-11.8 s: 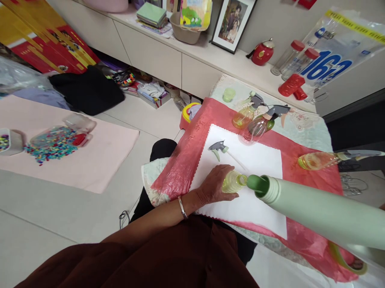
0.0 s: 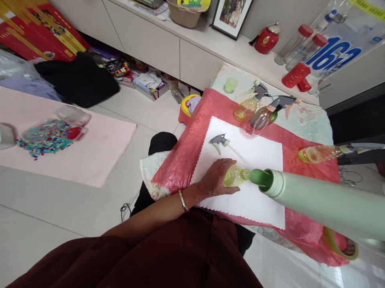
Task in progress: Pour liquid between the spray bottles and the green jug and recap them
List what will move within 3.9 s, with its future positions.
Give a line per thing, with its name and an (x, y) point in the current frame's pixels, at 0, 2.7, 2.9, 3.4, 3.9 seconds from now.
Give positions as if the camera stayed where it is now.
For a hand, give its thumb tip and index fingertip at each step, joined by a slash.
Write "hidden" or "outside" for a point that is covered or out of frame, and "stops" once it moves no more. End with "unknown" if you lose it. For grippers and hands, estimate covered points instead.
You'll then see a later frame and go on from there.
yellow ribbed spray bottle: (234, 176) (227, 170) stops
grey and green spray head with tube: (220, 142) (220, 142) (220, 142) (218, 140) outside
left hand: (240, 192)/(237, 162) (235, 187)/(224, 156) (231, 186)/(228, 159) unknown

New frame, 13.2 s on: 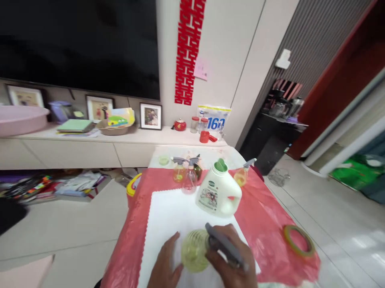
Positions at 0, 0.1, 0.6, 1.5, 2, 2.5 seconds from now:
yellow ribbed spray bottle: (197, 250) (226, 248) (259, 199) (254, 198) (255, 194) (254, 190)
grey and green spray head with tube: (224, 245) (270, 246) (277, 190) (265, 184) (264, 181) (263, 179)
left hand: (178, 260)/(177, 237) (176, 263)/(180, 242) (178, 262)/(184, 245) stops
right hand: (217, 252)/(217, 234) (248, 244)/(250, 227) (268, 183)/(271, 187) (261, 183)/(266, 185) (262, 180)/(264, 178) (261, 178)/(261, 174)

